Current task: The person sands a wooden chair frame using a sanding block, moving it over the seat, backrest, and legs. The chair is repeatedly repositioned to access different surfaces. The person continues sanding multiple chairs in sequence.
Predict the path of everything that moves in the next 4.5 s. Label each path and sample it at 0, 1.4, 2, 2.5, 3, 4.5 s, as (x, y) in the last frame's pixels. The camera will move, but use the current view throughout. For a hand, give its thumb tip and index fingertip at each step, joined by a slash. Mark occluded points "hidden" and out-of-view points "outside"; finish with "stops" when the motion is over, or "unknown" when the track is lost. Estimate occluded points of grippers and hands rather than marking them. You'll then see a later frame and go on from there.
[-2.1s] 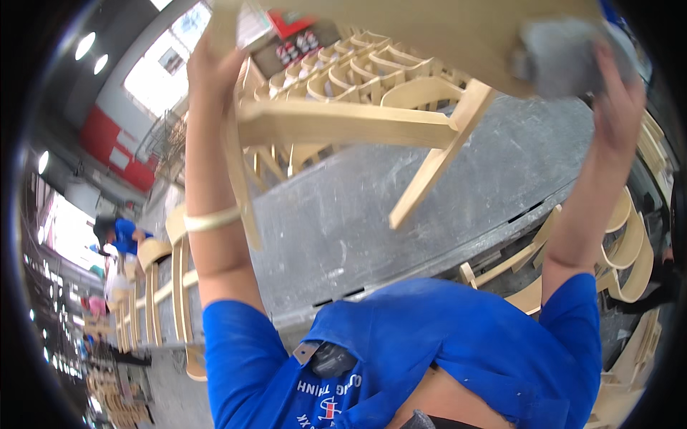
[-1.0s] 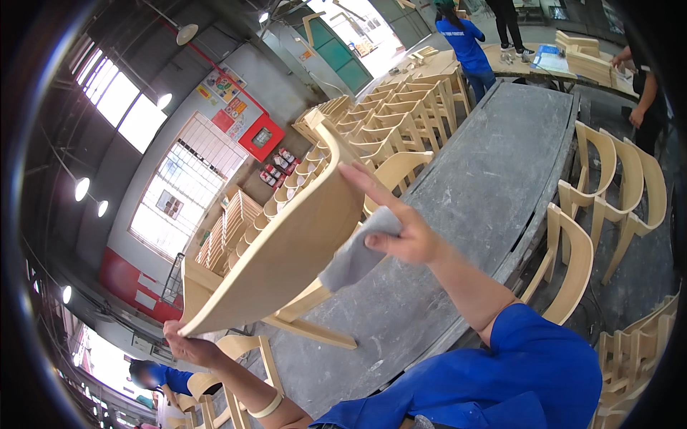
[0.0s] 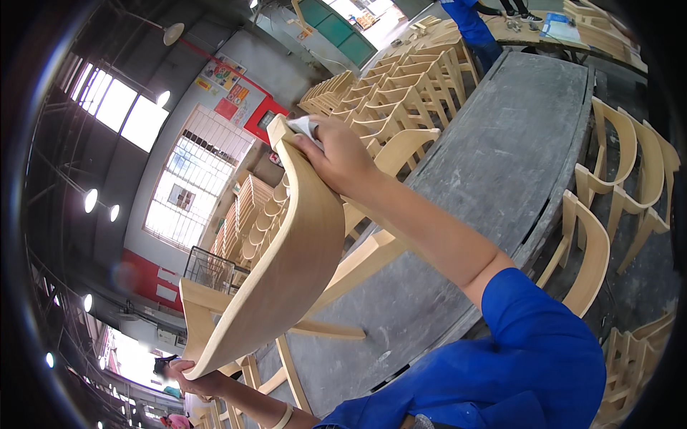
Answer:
wooden chair frame with curved backrest: (290, 263) (289, 312) (243, 350) (222, 334) (208, 329) (179, 318)
folded gray sandpaper: (306, 129) (414, 270) (328, 300) (214, 230) (233, 295) (224, 342)
left hand: (184, 357)/(190, 366) (213, 367)/(190, 356) (200, 361)/(205, 331) (222, 353)/(206, 350) (258, 382)/(233, 388) (271, 335)/(231, 308)
right hand: (293, 138)/(302, 131) (481, 255)/(387, 197) (334, 313)/(296, 237) (189, 222)/(187, 207) (215, 294)/(221, 278) (210, 334)/(201, 323)

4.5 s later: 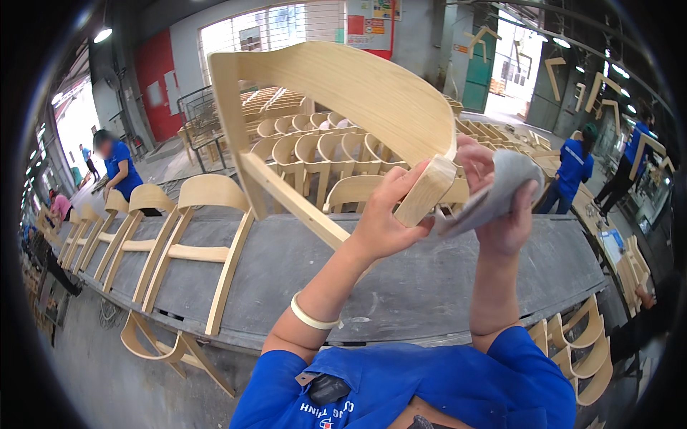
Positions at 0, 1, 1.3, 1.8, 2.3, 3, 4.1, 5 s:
wooden chair frame with curved backrest: (360, 97) (336, 96) (344, 89) (338, 81) (374, 118) (394, 121) (401, 118) (404, 117)
folded gray sandpaper: (496, 193) (513, 175) (538, 199) (479, 209) (519, 196) (566, 214) (548, 179) (559, 195)
left hand: (429, 223)/(432, 163) (434, 217)/(430, 156) (212, 117)/(185, 109) (187, 154)/(183, 151) (233, 211)/(228, 206) (424, 81)/(403, 73) (419, 84)/(397, 76) (424, 82)/(397, 76)
right hand: (549, 186)/(478, 150) (501, 174)/(504, 157) (530, 201)/(540, 186) (506, 224)/(492, 205) (539, 199)/(525, 185) (558, 221)/(564, 203) (519, 193)/(545, 166) (539, 193)/(563, 165)

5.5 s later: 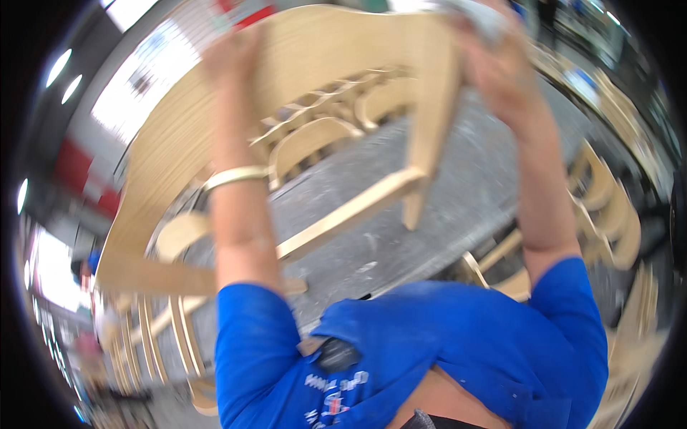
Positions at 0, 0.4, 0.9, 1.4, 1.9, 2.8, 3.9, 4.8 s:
wooden chair frame with curved backrest: (263, 80) (247, 94) (241, 93) (181, 140) (132, 186) (129, 189) (136, 176) (140, 181)
folded gray sandpaper: (474, 19) (500, 115) (497, 108) (266, 116) (250, 120) (246, 113) (257, 110) (262, 103)
left hand: (266, 24)/(238, 41) (284, 43)/(249, 26) (119, 264)/(108, 263) (96, 276)/(113, 273) (109, 250)/(113, 247) (112, 232)/(115, 232) (114, 218)/(118, 218) (129, 199)/(131, 198)
right hand: (457, 44)/(442, 7) (507, 115)/(504, 87) (497, 103)/(494, 86) (273, 148)/(234, 140) (254, 149)/(218, 150) (261, 139)/(221, 143) (270, 139)/(229, 138) (279, 119)/(242, 127)

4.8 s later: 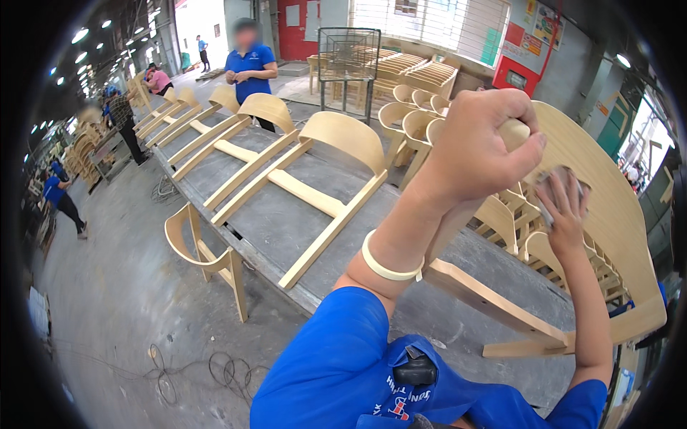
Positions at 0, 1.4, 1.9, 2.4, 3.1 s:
wooden chair frame with curved backrest: (580, 177) (572, 181) (596, 181) (603, 187) (616, 203)
folded gray sandpaper: (561, 195) (555, 191) (574, 204) (561, 198) (575, 222)
left hand: (538, 143)/(528, 138) (545, 149)/(533, 137) (538, 138)/(534, 132) (542, 131)/(534, 126) (530, 129)/(527, 129)
right hand: (550, 214)/(538, 187) (553, 212)/(541, 186) (555, 213)/(545, 187) (541, 222)/(536, 194) (549, 225)/(561, 195)

